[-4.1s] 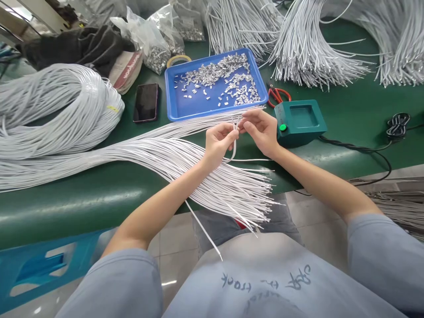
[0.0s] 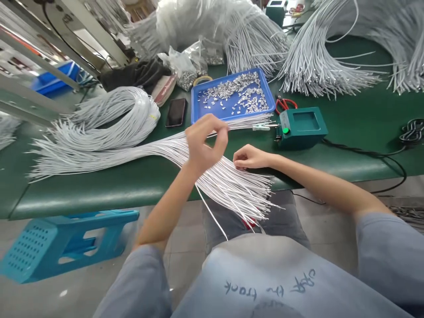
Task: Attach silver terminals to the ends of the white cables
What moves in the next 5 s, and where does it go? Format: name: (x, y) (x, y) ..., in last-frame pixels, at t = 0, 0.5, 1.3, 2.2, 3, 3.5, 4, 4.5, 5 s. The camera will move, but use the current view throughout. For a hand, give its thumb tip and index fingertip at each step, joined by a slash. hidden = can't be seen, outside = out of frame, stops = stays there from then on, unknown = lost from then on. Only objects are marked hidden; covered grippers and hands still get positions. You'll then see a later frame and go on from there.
white cable: hidden (224, 133) (245, 133) (242, 147) stops
right hand: (236, 165)/(239, 168) (235, 165)/(233, 169) (235, 163)/(232, 167) (242, 133)/(242, 126) (244, 134)/(244, 135) (242, 134)/(244, 127) (241, 134)/(249, 130) stops

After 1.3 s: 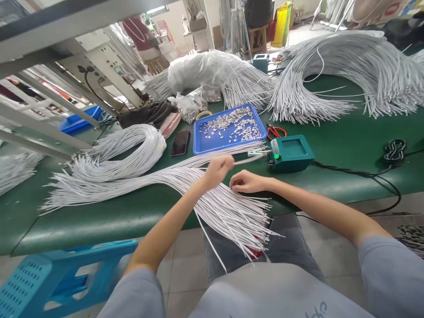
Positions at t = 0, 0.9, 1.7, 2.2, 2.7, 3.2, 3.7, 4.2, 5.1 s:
white cable: (240, 163) (240, 173) stops
left hand: (235, 158)/(228, 173) (240, 163)/(242, 166) (243, 166)/(242, 167) (245, 168)/(243, 170) (244, 167)/(243, 168) (243, 167)/(243, 168) (243, 166)/(246, 169) (241, 162)/(241, 166) (243, 165)/(242, 168)
right hand: (235, 188)/(232, 192) (239, 161)/(239, 154) (240, 162)/(240, 163) (239, 162)/(240, 155) (238, 162)/(245, 157) (239, 162)/(245, 158) (237, 163)/(246, 159) (243, 158)/(243, 156) (242, 162)/(238, 161)

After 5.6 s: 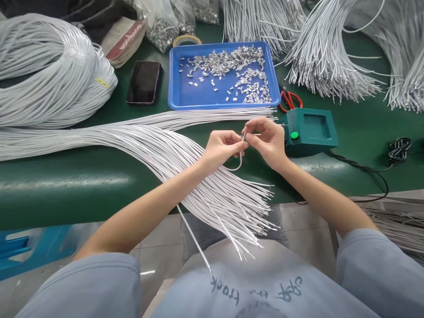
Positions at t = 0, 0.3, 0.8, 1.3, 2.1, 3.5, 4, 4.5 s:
white cable: (240, 155) (240, 156) (243, 153) (242, 153) (241, 151) (237, 154) (233, 151) (234, 151)
left hand: (256, 145)/(244, 147) (257, 147)/(242, 148) (255, 146)/(248, 146) (254, 140)/(248, 144) (252, 138)/(248, 142) (244, 140)/(241, 142) stops
right hand: (245, 135)/(245, 129) (243, 136)/(246, 129) (245, 135)/(244, 120) (250, 132)/(247, 120) (252, 124)/(249, 117) (244, 138)/(243, 128) (243, 135)/(233, 132) (240, 132)/(238, 137)

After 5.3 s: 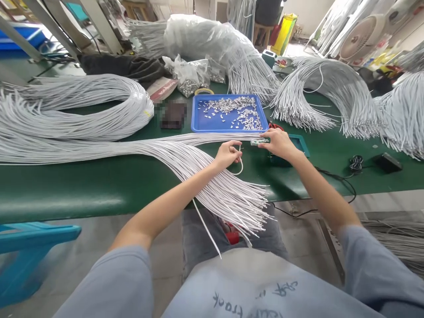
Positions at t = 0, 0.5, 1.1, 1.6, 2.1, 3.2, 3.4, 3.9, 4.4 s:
left hand: (242, 155)/(243, 147) (243, 155)/(243, 148) (245, 157)/(244, 150) (245, 158)/(243, 151) (244, 157)/(242, 150) (254, 159)/(247, 158) (254, 161)/(247, 158) (246, 157)/(247, 149) (247, 157)/(247, 150)
right hand: (259, 145)/(258, 138) (264, 150)/(263, 147) (260, 152)/(258, 153) (255, 152)/(253, 148) (268, 138)/(262, 137) (247, 153)/(247, 148) (251, 155)/(248, 150) (264, 150)/(261, 147) (260, 153)/(261, 156)

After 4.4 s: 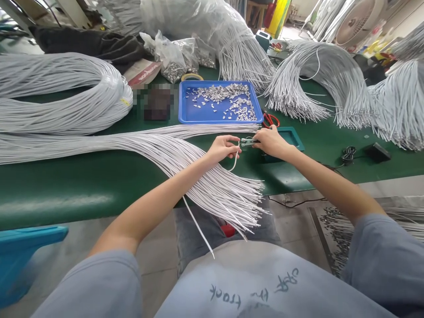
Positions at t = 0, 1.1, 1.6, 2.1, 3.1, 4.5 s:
white cable: (237, 157) (235, 157) (253, 168) hidden hidden hidden
white cable: hidden hidden hidden hidden (251, 169) (234, 151)
left hand: (241, 149)/(241, 142) (239, 149)/(238, 145) (249, 169)/(251, 167) (244, 162)/(242, 164) (243, 164)/(243, 167) (242, 142)/(236, 144)
right hand: (255, 144)/(256, 147) (256, 131)/(253, 133) (247, 124)/(237, 126) unknown

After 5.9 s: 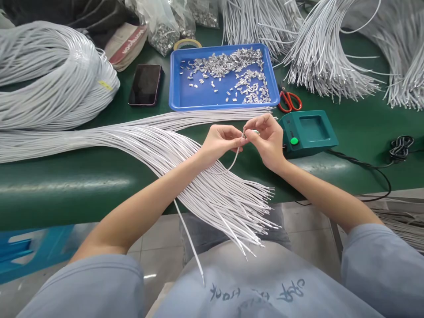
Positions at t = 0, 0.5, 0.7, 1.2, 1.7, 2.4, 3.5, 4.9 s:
right hand: (244, 131)/(256, 131) (244, 132)/(253, 125) (249, 130)/(253, 117) (243, 134)/(246, 111) (249, 130)/(250, 113) (250, 129)/(250, 113) (245, 135)/(241, 132) (245, 131)/(244, 117)

